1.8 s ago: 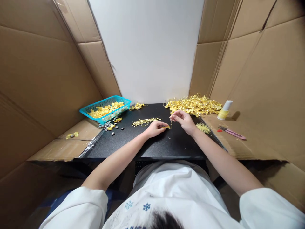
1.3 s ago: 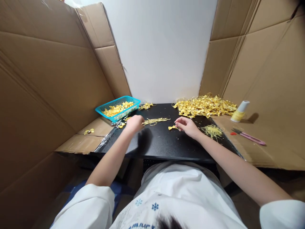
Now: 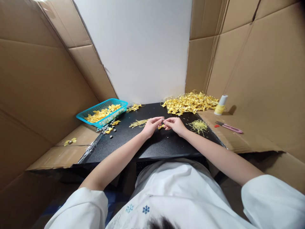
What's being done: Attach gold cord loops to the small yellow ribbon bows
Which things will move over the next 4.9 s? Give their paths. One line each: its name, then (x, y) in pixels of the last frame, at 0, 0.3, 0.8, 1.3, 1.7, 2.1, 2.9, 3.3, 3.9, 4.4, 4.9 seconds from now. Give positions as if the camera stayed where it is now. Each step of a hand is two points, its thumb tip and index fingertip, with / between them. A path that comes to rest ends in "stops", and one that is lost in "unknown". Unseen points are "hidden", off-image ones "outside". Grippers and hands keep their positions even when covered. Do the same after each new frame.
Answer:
left hand: (163, 120)/(164, 118) (162, 120)/(163, 119) (163, 122)/(163, 120) (164, 122)/(164, 121) (164, 123)/(164, 121) (164, 124)/(165, 122) (166, 127)/(167, 126) (166, 128)/(167, 127) (166, 129)/(166, 130) (167, 129)/(166, 128) (165, 127)/(162, 127)
right hand: (161, 122)/(163, 124) (161, 122)/(163, 123) (161, 124)/(163, 125) (161, 125)/(164, 126) (163, 124)/(164, 127) (164, 125)/(165, 128) (163, 128)/(164, 129) (165, 129)/(164, 129) (164, 128)/(164, 128) (164, 129)/(164, 129) (164, 123)/(164, 126)

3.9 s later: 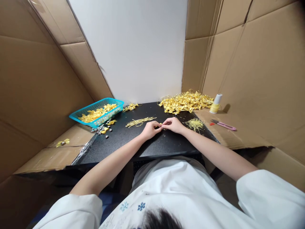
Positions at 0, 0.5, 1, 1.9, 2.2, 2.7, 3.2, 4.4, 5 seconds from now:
small yellow ribbon bow: hidden hidden (157, 125) (159, 125) (161, 125) (160, 127) (159, 126) (167, 127) (171, 127)
thin gold cord: hidden hidden hidden hidden (164, 118) (163, 119) (164, 118) (168, 118) (172, 117)
left hand: (162, 128)/(163, 129) (163, 128)/(163, 127) (162, 126)/(159, 126) (162, 126)/(161, 126) (160, 124)/(161, 124) (158, 125)/(161, 123) (162, 127)/(163, 126) (167, 120)/(173, 119) (172, 121)/(177, 127)
right hand: (161, 127)/(161, 127) (161, 128)/(160, 128) (161, 122)/(161, 125) (161, 116)/(161, 119) (171, 106)/(171, 108) (166, 109)/(168, 110) (167, 108)/(171, 108) (171, 106)/(173, 105) (173, 104)/(174, 103)

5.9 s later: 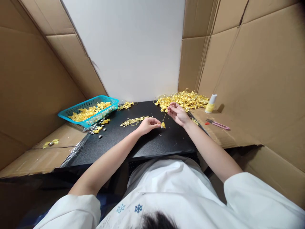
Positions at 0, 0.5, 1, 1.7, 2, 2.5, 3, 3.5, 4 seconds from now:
small yellow ribbon bow: (163, 125) (160, 120) stops
thin gold cord: (165, 116) (162, 126) (162, 126) (162, 126) (162, 126) (162, 127) (162, 127) hidden hidden
left hand: (163, 126)/(161, 125) (159, 121)/(157, 121) stops
right hand: (168, 105)/(171, 104) (163, 114)/(163, 115) (161, 122)/(163, 124) (161, 121)/(163, 124) (161, 121)/(162, 124) (161, 121)/(163, 124) (161, 122)/(163, 125) (158, 120)/(160, 122) (158, 125)/(160, 120)

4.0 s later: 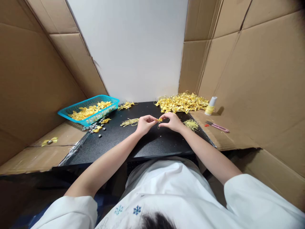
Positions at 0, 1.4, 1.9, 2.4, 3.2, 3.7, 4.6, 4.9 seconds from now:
small yellow ribbon bow: (160, 120) (163, 123) (161, 123) (158, 125) (162, 126) (161, 133) (164, 135) (164, 135)
thin gold cord: hidden (168, 120) (164, 121) (164, 117) (168, 119) (163, 126) hidden hidden
left hand: (160, 121)/(157, 121) (161, 122)/(161, 122) (160, 118)/(158, 117) (160, 120)/(162, 117) (165, 129)/(165, 124) (159, 135)/(159, 135) (135, 128)/(136, 127) (133, 126)/(135, 126)
right hand: (158, 125)/(160, 121) (169, 107)/(171, 109) (166, 114)/(168, 113) (169, 111)/(169, 111) (172, 113)/(173, 111) (163, 119)/(164, 118) (143, 121)/(144, 120) (144, 117)/(143, 118)

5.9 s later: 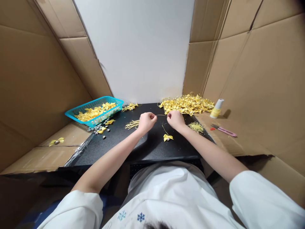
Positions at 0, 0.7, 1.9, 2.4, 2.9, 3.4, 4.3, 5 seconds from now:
left hand: (156, 118)/(157, 121) (160, 117)/(157, 118) (160, 115)/(159, 116) (160, 115)/(158, 116) (161, 117)/(160, 116) stops
right hand: (169, 118)/(166, 119) (166, 116)/(168, 116) (161, 119)/(162, 118) (160, 117)/(162, 117) (161, 117)/(163, 117) (161, 117)/(161, 118) (160, 119)/(160, 122) (162, 118)/(162, 120)

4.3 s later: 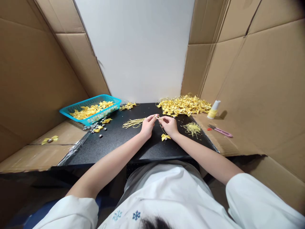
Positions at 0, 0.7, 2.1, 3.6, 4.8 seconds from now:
small yellow ribbon bow: (165, 137) (165, 137) (165, 137) (160, 118) (158, 119)
left hand: (159, 116)/(158, 115) (159, 116)/(159, 118) (159, 116)/(158, 117) (161, 120)/(157, 120) (161, 120)/(157, 122)

